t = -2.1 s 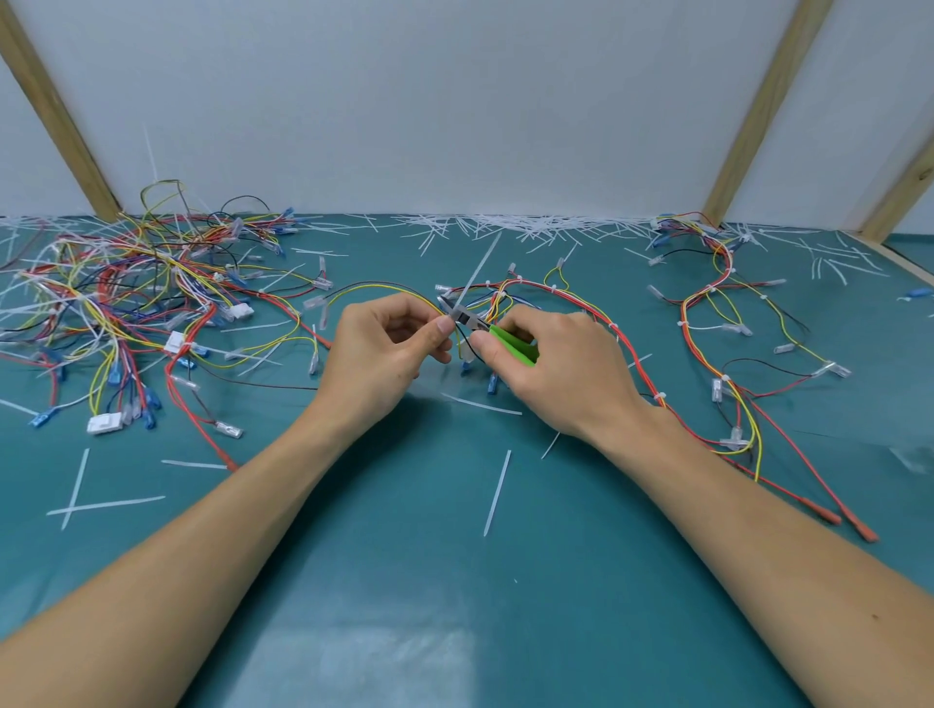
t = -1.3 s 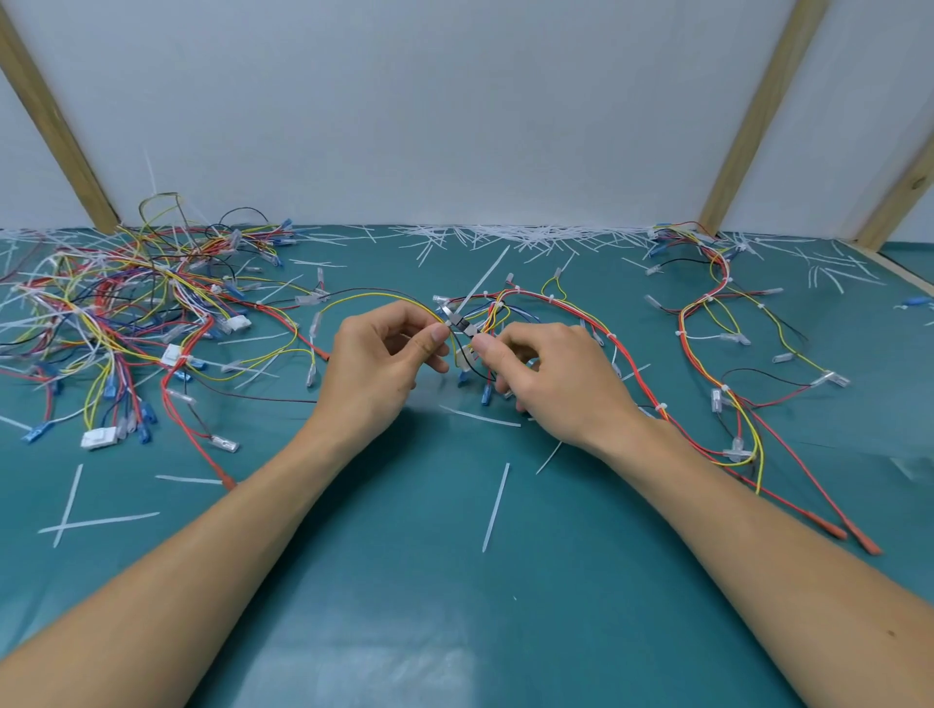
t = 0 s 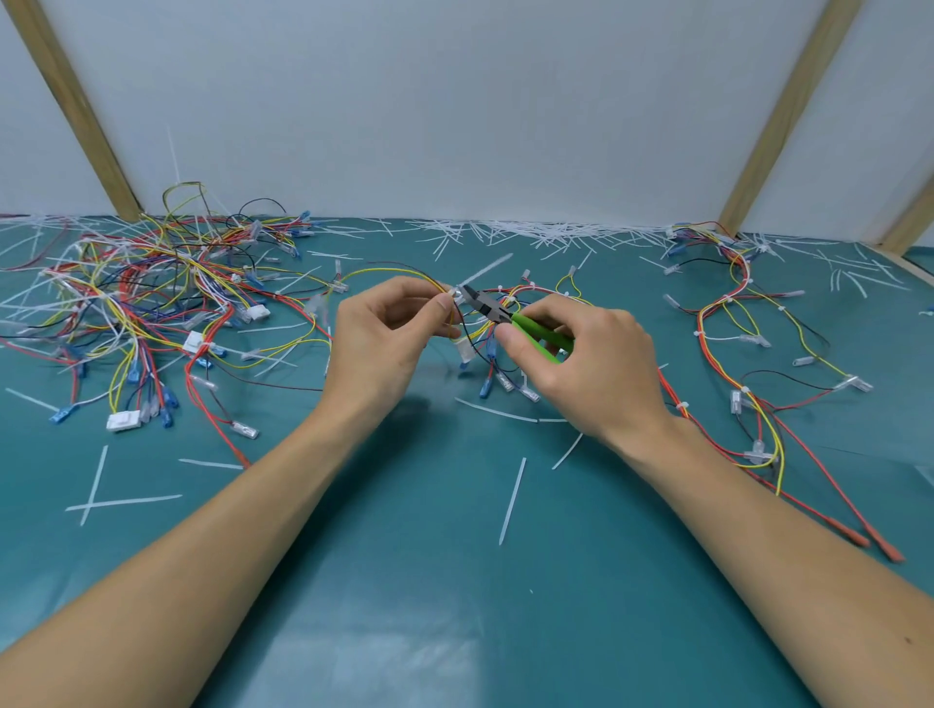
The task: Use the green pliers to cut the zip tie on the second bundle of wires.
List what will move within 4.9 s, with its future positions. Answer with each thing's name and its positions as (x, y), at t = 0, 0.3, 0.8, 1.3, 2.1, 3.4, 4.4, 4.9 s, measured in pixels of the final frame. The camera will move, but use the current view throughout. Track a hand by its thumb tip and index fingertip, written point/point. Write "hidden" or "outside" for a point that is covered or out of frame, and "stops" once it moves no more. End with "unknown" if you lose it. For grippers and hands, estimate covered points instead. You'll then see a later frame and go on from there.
green-handled cutting pliers: (522, 324) (520, 326) (514, 330) (517, 325) (517, 325) (517, 347) (523, 352) (525, 352)
zip-tied red and yellow wire bundle: (661, 377) (662, 376) (657, 372) (659, 375) (659, 375) (614, 321) stops
left hand: (448, 295)/(451, 303) (450, 297)/(451, 308) (457, 301)/(456, 310) (446, 296)/(450, 305) (447, 294)/(448, 304) (460, 322)/(461, 335) stops
right hand: (502, 324)/(521, 333) (501, 327)/(520, 334) (495, 331)/(514, 337) (499, 328)/(519, 329) (501, 327)/(519, 331) (496, 334)/(510, 363) (495, 336)/(518, 372) (494, 336)/(519, 371)

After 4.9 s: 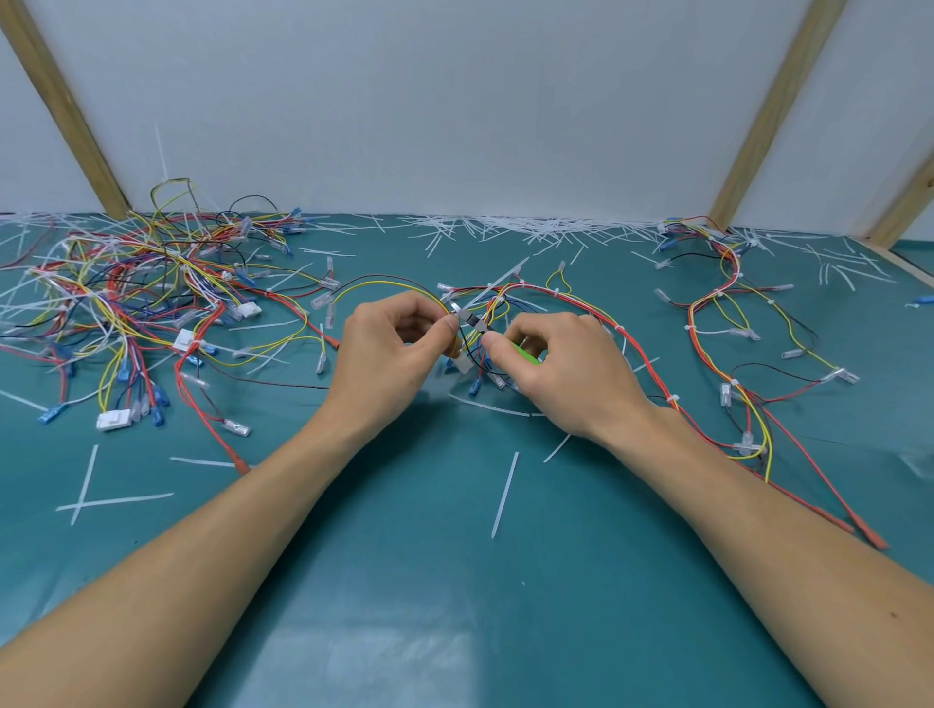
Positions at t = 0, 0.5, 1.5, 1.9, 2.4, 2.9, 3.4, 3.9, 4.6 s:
green-handled cutting pliers: (517, 347) (516, 349) (522, 350) (514, 344) (511, 306) (476, 394) (441, 431) (462, 436) (462, 436)
zip-tied red and yellow wire bundle: (607, 317) (607, 318) (607, 317) (607, 317) (626, 334) (607, 318) (610, 320) (633, 340) (609, 322)
left hand: (455, 316)/(452, 337) (453, 321)/(451, 340) (453, 321)/(452, 337) (451, 317)/(453, 327) (443, 305)/(445, 315) (375, 278)/(384, 283) (403, 289)/(407, 297) (476, 352)/(494, 347) (458, 354)/(463, 344)
right hand: (485, 331)/(511, 366) (486, 333)/(514, 369) (487, 330)/(524, 375) (489, 325)/(521, 377) (510, 298)/(517, 345) (452, 406)/(464, 386) (423, 449)/(432, 414) (496, 312)/(484, 284) (510, 357)/(482, 310)

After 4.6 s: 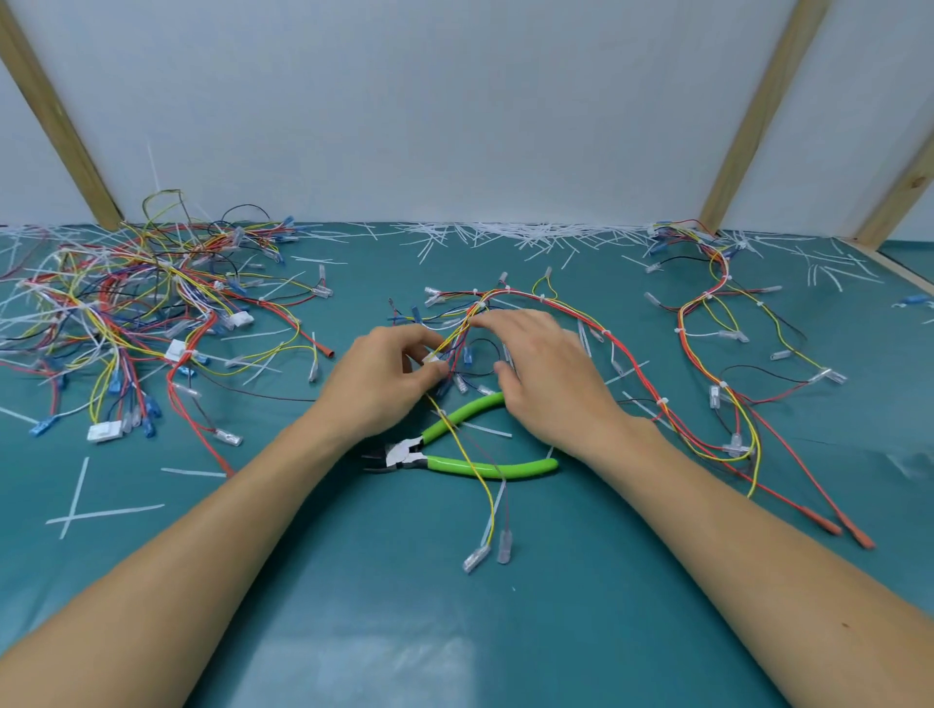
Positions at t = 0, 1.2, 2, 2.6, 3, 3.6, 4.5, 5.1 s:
zip-tied red and yellow wire bundle: (598, 327) (641, 369) (586, 361) (545, 377) (614, 390) (523, 327) (489, 327) (485, 310)
left hand: (449, 361)/(454, 351) (399, 270)/(419, 286) (382, 289)/(403, 285) (383, 270)/(396, 268) (477, 324)/(472, 332) (416, 275)/(432, 281) (416, 291)/(417, 304) (457, 305)/(473, 331)
right hand: (501, 363)/(473, 317) (523, 298)/(506, 310) (540, 297)/(534, 313) (519, 301)/(502, 296) (472, 322)/(472, 322) (490, 320)/(510, 281) (508, 340)/(514, 355) (496, 318)/(503, 324)

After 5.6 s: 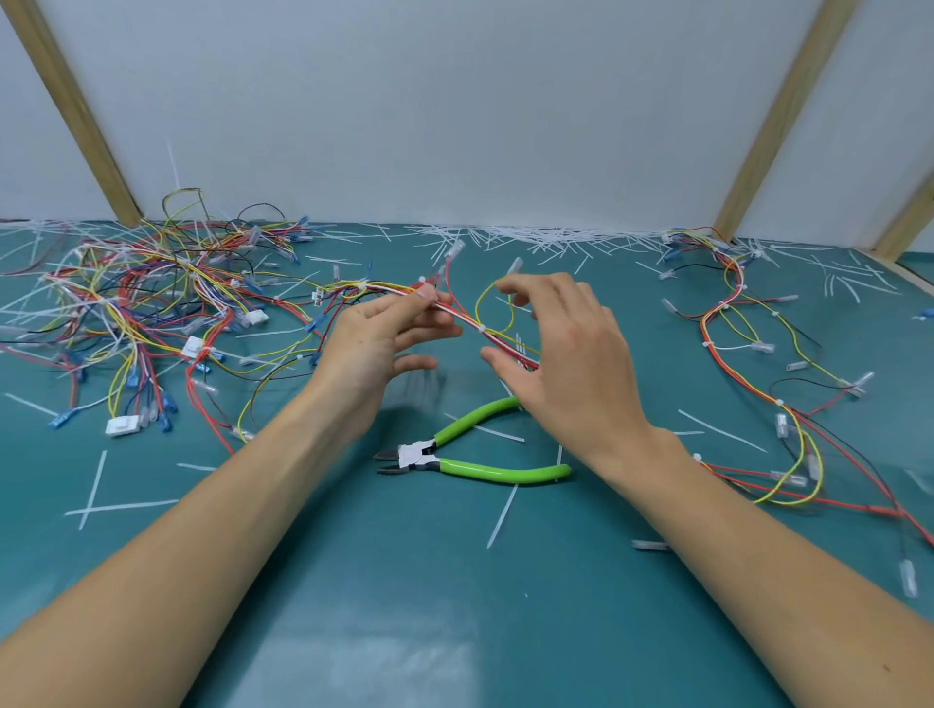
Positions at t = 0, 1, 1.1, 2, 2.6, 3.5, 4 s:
zip-tied red and yellow wire bundle: (486, 333) (486, 334) (473, 326) (471, 268) (404, 265) (403, 255) (379, 256)
left hand: (432, 286)/(452, 300) (456, 303)/(460, 325) (439, 286)/(442, 307) (467, 297)/(488, 326) (430, 285)/(449, 287) (461, 319)/(463, 335) (407, 275)/(418, 295)
right hand: (488, 352)/(501, 299) (482, 348)/(479, 333) (480, 354)/(484, 323) (527, 303)/(531, 311) (502, 348)/(515, 312) (499, 358)/(496, 385) (547, 320)/(510, 342)

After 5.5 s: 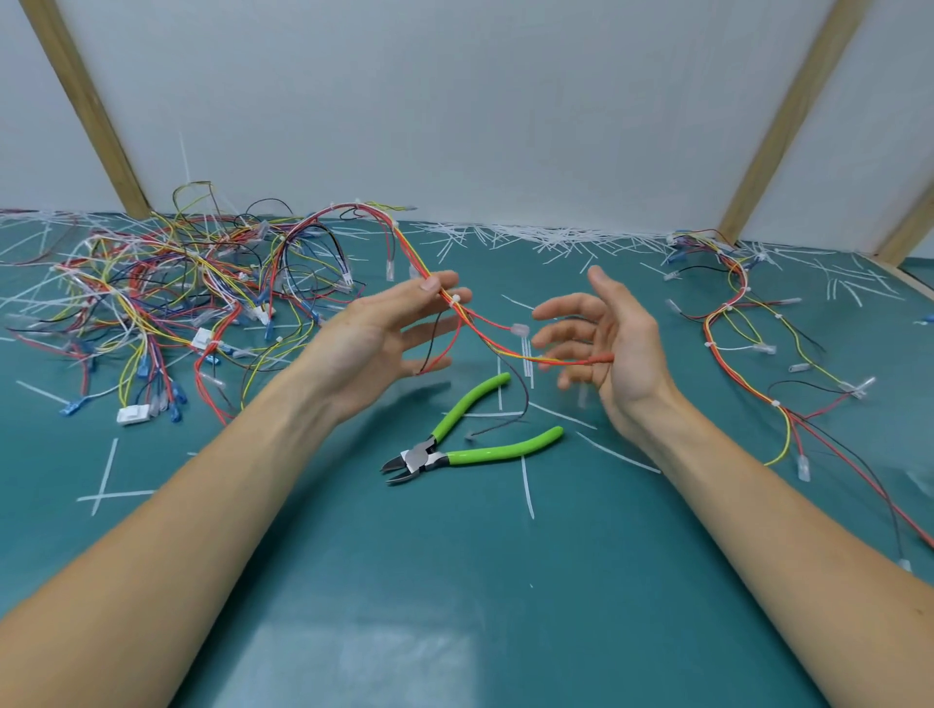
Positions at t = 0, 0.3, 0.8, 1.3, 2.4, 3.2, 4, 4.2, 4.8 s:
zip-tied red and yellow wire bundle: (412, 254) (433, 250) (486, 278) (520, 267) (494, 416) (524, 404) (579, 395) stops
left hand: (438, 282)/(463, 281) (493, 330)/(506, 337) (530, 399)/(517, 433) (358, 264)/(397, 289) (450, 325)/(486, 284) (374, 258)/(383, 238) (449, 293)/(469, 313) (459, 313)/(489, 298) (446, 336)/(479, 299)
right hand: (587, 269)/(535, 317) (593, 264)/(537, 307) (518, 312)/(495, 318) (591, 305)/(578, 319) (473, 354)/(491, 361) (520, 333)/(531, 349) (593, 302)/(596, 326) (594, 302)/(590, 317) (589, 288)/(587, 312)

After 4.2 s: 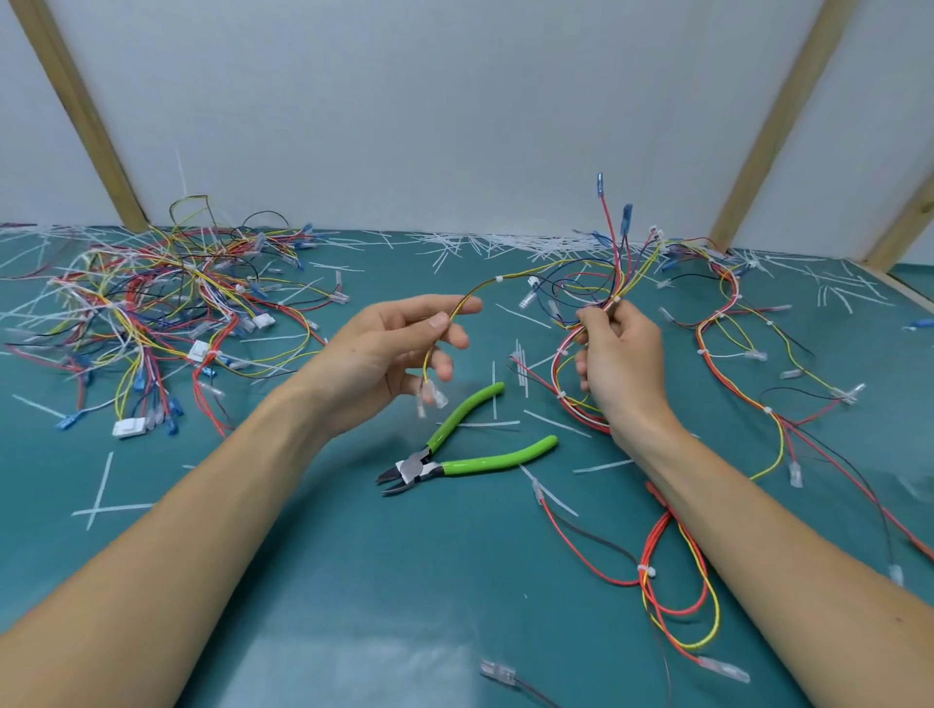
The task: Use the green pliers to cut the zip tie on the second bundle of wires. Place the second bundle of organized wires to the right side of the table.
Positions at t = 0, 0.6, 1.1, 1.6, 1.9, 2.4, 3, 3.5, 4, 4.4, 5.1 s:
zip-tied red and yellow wire bundle: (574, 404) (575, 404) (539, 370) (500, 382) (487, 370) (520, 418) (529, 425) (552, 428) (636, 355) (760, 319) (728, 384)
left hand: (453, 324)/(481, 309) (440, 346)/(472, 310) (459, 320)/(474, 354) (472, 315)/(480, 340) (470, 321)/(477, 325) (479, 334)/(498, 315) (488, 343)/(510, 294) (477, 326)/(461, 261) (679, 429)/(684, 471) (751, 377)/(762, 374) (525, 349)/(548, 338)
right hand: (587, 311)/(583, 326) (581, 298)/(579, 321) (528, 309)/(528, 297) (500, 357)/(468, 323) (503, 360)/(485, 344) (496, 319)/(481, 315) (493, 334)/(494, 332) (533, 290)/(528, 293) (660, 189)/(656, 196) (730, 221)/(740, 222) (684, 306)/(704, 286)

